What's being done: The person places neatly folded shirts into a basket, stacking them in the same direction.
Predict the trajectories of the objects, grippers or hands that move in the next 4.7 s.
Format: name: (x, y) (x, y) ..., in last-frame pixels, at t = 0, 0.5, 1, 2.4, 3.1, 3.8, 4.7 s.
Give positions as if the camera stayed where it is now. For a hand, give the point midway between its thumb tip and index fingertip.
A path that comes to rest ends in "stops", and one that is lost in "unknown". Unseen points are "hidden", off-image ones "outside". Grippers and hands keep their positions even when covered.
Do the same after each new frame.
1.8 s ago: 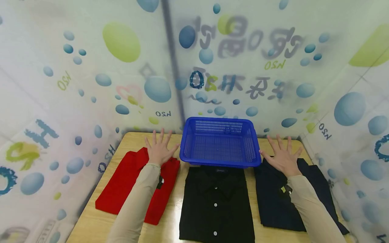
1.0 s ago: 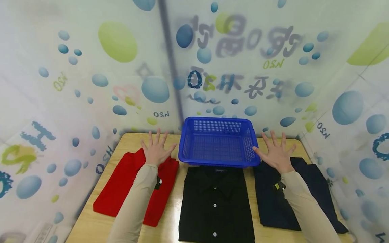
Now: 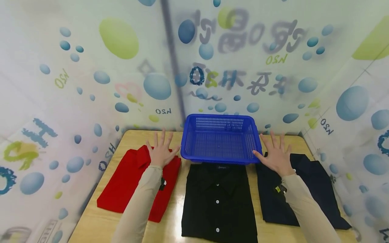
left hand: (172, 140) (179, 166) (183, 184) (190, 191) (193, 187) (193, 192) (189, 184)
right hand: (255, 143) (256, 162) (248, 190) (241, 196) (241, 190) (240, 194) (241, 188)

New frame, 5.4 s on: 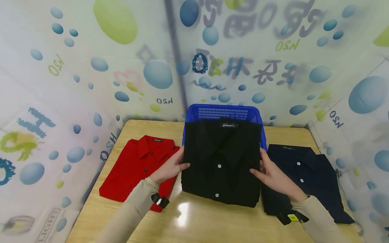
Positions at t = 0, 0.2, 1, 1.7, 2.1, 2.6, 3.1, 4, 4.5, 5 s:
folded black shirt: (220, 163) (220, 157) (223, 132) (222, 116) (220, 122) (220, 128) stops
left hand: (188, 152) (188, 145) (191, 119) (192, 107) (192, 115) (193, 121) (194, 125) (223, 136) (249, 162) (253, 182)
right hand: (248, 158) (248, 150) (248, 123) (246, 106) (242, 113) (241, 120) (243, 128) (254, 133) (267, 144) (299, 163)

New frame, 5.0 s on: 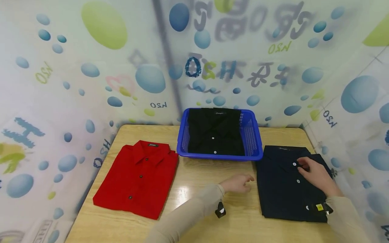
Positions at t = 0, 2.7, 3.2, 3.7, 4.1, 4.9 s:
folded navy shirt: (297, 184) (292, 195) (291, 197) (305, 182) (293, 166) (257, 148)
left hand: (249, 186) (274, 196) (282, 200) (289, 186) (274, 167) (229, 137)
right hand: (295, 165) (320, 186) unknown

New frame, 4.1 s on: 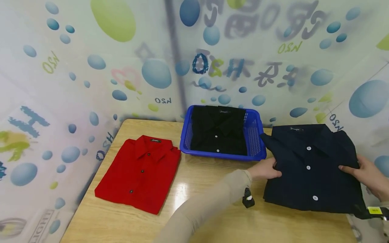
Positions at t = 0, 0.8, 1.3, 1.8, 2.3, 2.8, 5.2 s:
folded navy shirt: (310, 169) (269, 144) (239, 125) (225, 121) (224, 128) stops
folded red shirt: (140, 173) (140, 173) (140, 173) (140, 173) (140, 173) (140, 173) (149, 174)
left hand: (278, 168) (234, 136) (208, 121) (197, 119) (192, 122) (191, 120) (121, 170)
right hand: (340, 160) (295, 132) (262, 113) (248, 115) (247, 121) (253, 123) (179, 182)

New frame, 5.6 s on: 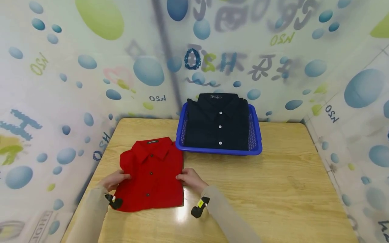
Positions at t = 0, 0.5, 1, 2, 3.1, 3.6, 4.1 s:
folded red shirt: (151, 175) (152, 176) (153, 178) (151, 166) (208, 124) (219, 117) (220, 119)
left hand: (126, 176) (127, 173) (129, 170) (129, 158) (185, 114) (192, 106) (190, 112)
right hand: (173, 177) (171, 174) (165, 177) (163, 163) (225, 123) (240, 116) (242, 115)

